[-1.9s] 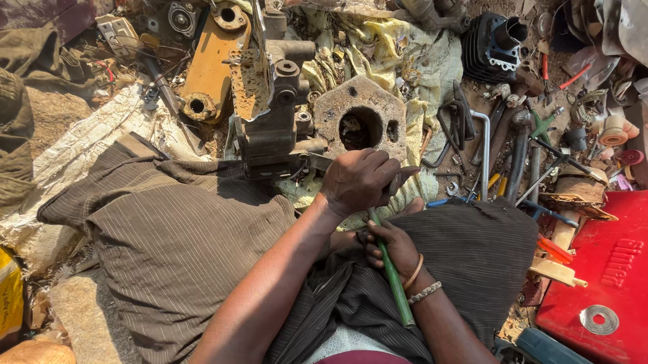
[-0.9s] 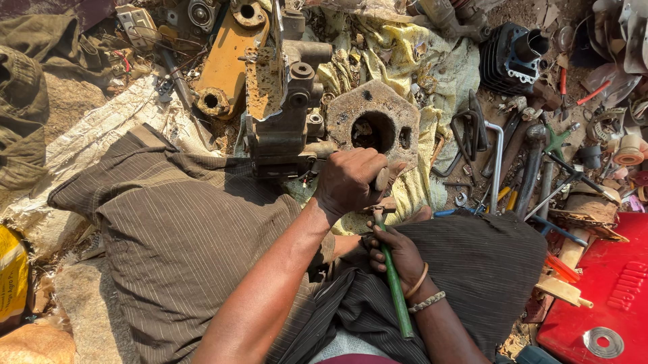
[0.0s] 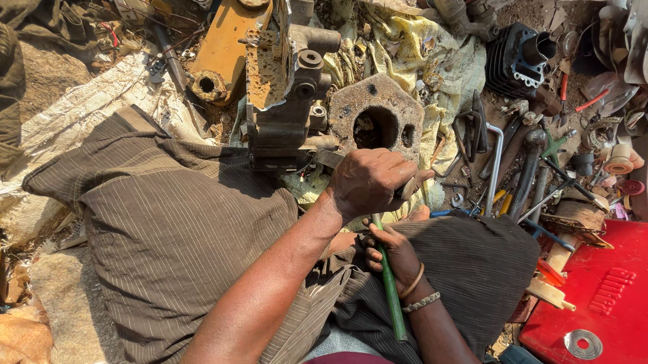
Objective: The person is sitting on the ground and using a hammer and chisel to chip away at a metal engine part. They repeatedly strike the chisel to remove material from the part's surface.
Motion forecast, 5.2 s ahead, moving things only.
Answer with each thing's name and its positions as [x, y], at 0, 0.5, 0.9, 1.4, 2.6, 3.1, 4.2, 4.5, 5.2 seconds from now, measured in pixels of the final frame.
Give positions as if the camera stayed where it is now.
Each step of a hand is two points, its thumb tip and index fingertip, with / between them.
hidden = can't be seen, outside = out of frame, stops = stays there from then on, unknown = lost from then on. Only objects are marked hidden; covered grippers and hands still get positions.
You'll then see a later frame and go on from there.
green-handled hammer: [384, 258] [416, 242] [439, 242] [514, 273] [572, 316] [559, 285] [526, 306] [599, 306] [543, 283]
steel chisel: [390, 182] [387, 177] [393, 178] [385, 188] [383, 183] [381, 177] [378, 183] [377, 177] [381, 182]
left hand: [430, 177]/[401, 179] [411, 164]/[398, 165] [404, 167]/[394, 166] [407, 181]/[400, 178] [401, 169]/[385, 173] [403, 171]/[382, 168] [397, 178]/[380, 175] [398, 172]/[375, 169] [391, 165]/[375, 169]
right hand: [376, 228]/[370, 227] [421, 250]/[410, 248] [460, 266]/[442, 228] [502, 287]/[497, 257] [584, 300]/[524, 282] [555, 298]/[542, 269] [529, 319]/[505, 283] [575, 330]/[551, 303] [549, 298]/[517, 273]

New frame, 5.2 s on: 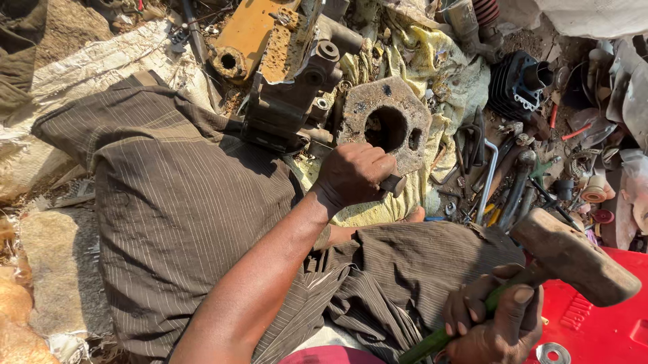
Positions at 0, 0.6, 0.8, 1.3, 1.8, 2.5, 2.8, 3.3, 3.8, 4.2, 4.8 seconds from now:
green-handled hammer: [529, 276] [543, 327] [418, 223] [511, 273] [554, 320] [512, 286] [569, 291] [468, 250] [540, 287] [481, 282] [559, 283]
steel chisel: [383, 180] [375, 168] [376, 169] [371, 166] [371, 160] [375, 168] [375, 167] [368, 174] [372, 167] [369, 162] [375, 164]
left hand: [393, 165]/[379, 167] [395, 166]/[377, 161] [393, 167]/[377, 160] [392, 166]/[376, 164] [387, 151]/[377, 151] [396, 166]/[378, 165] [394, 161]/[379, 159] [394, 162]/[376, 160] [383, 155]/[369, 159] [381, 151]/[371, 155] [386, 152]/[374, 154]
right hand: [535, 288]/[504, 268] [507, 243]/[481, 237] [413, 234]/[401, 241] [514, 288]/[485, 277] [479, 224]/[460, 229] [505, 303]/[478, 295] [525, 302]/[493, 295] [458, 252]/[441, 259] [539, 305]/[503, 302] [461, 247]/[445, 249] [553, 300]/[515, 299]

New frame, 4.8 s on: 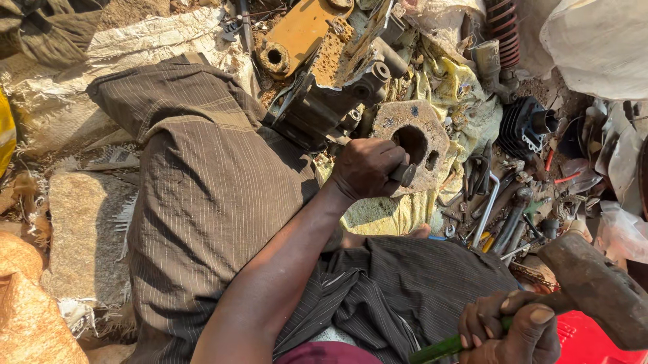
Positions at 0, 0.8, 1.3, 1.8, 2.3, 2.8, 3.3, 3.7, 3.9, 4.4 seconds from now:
green-handled hammer: [552, 303] [572, 297] [489, 255] [470, 261] [399, 252] [373, 244] [398, 242] [355, 239] [349, 247] [346, 252]
steel chisel: [395, 170] [392, 165] [388, 177] [384, 182] [397, 189] [393, 182] [399, 162] [337, 171] [312, 136] [310, 113]
left hand: [408, 161]/[396, 161] [407, 163]/[392, 162] [401, 160]/[386, 164] [398, 168]/[389, 161] [412, 199]/[396, 185] [402, 183]/[397, 177] [423, 158]/[396, 162] [363, 171]/[344, 172] [325, 116]/[323, 146] [342, 96]/[323, 127]
right hand: [547, 317]/[507, 315] [501, 287]/[479, 291] [502, 279]/[481, 281] [454, 263]/[443, 260] [404, 244]/[390, 257] [371, 222]/[366, 224] [380, 238]/[374, 231] [348, 260]/[350, 233] [337, 271]/[340, 244] [338, 275]/[342, 247]

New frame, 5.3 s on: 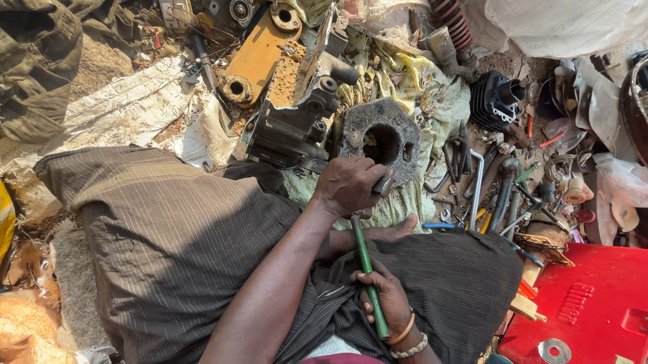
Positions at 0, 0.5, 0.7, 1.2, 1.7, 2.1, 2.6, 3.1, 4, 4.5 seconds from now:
green-handled hammer: [364, 258] [362, 260] [362, 261] [362, 259] [377, 257] [499, 263] [532, 265] [482, 260] [531, 285] [525, 267]
steel chisel: [373, 183] [376, 184] [374, 181] [373, 181] [377, 181] [375, 185] [374, 183] [375, 187] [371, 180] [364, 172]
left hand: [389, 180]/[381, 176] [386, 180]/[381, 175] [383, 172]/[371, 172] [385, 175]/[377, 173] [381, 172]/[371, 173] [378, 182]/[368, 179] [377, 180]/[363, 180] [378, 175]/[362, 178] [377, 173]/[360, 174] [369, 165]/[354, 167]
right hand: [366, 273]/[360, 259] [364, 276]/[358, 257] [364, 275]/[358, 258] [363, 241]/[348, 243] [386, 252]/[370, 262] [450, 257]/[445, 232] [528, 270]/[497, 256] [437, 251]/[419, 263] [592, 271]/[553, 267] [555, 243]/[522, 243]

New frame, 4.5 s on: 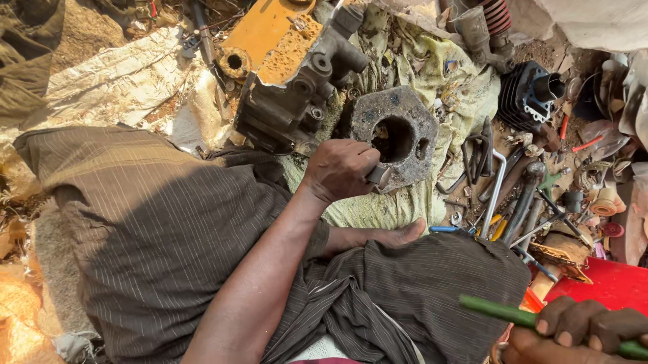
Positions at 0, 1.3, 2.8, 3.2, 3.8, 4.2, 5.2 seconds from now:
green-handled hammer: [537, 320] [448, 247] [475, 261] [399, 267] [363, 262] [365, 264] [352, 259]
steel chisel: [373, 174] [368, 180] [368, 205] [366, 198] [354, 192] [353, 193] [105, 60]
left hand: [379, 167]/[362, 167] [384, 176]/[365, 174] [374, 199]/[362, 199] [374, 189]/[360, 192] [373, 205]/[363, 193] [374, 215]/[361, 197] [130, 22]/[143, 92]
right hand: [580, 300]/[539, 291] [442, 268]/[423, 281] [467, 287]/[440, 296] [404, 279]/[385, 295] [358, 261]/[354, 257] [363, 268]/[356, 254] [337, 208]/[369, 176]

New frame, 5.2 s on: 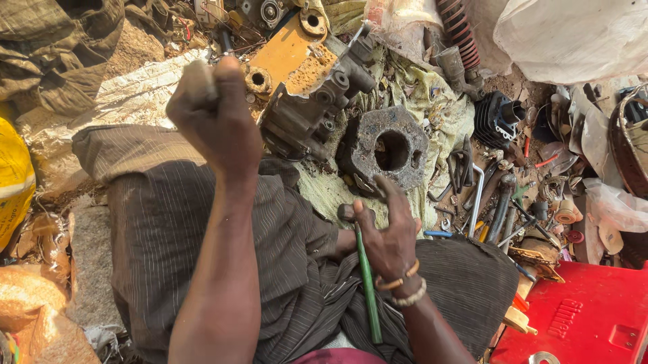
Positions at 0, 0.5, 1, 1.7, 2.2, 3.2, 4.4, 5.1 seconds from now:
green-handled hammer: [364, 268] [364, 268] [364, 268] [364, 268] [364, 268] [364, 268] [355, 245] [354, 250]
steel chisel: [199, 84] [166, 89] [181, 89] [298, 81] [324, 74] [304, 84] [442, 123] [443, 117]
broken grey engine casing: [314, 99] [298, 85] [357, 60] [366, 67] [392, 63] [381, 65] [393, 65] [393, 65]
hexagonal metal block with hole: [388, 150] [388, 150] [388, 150] [388, 150] [415, 139] [413, 152] stops
left hand: [223, 57]/[223, 108] [184, 58]/[195, 86] [207, 63]/[207, 93] [334, 84]/[316, 79] [348, 76]/[339, 44] [334, 97]/[316, 77] [474, 134]/[456, 138] [484, 122]/[466, 127]
right hand: [357, 206]/[379, 178] [315, 68]/[336, 46] [364, 10]/outside [398, 63]/[439, 41] [397, 115]/[399, 114] [401, 83]/[404, 82] [352, 235]/[341, 225] [348, 235]/[338, 232]

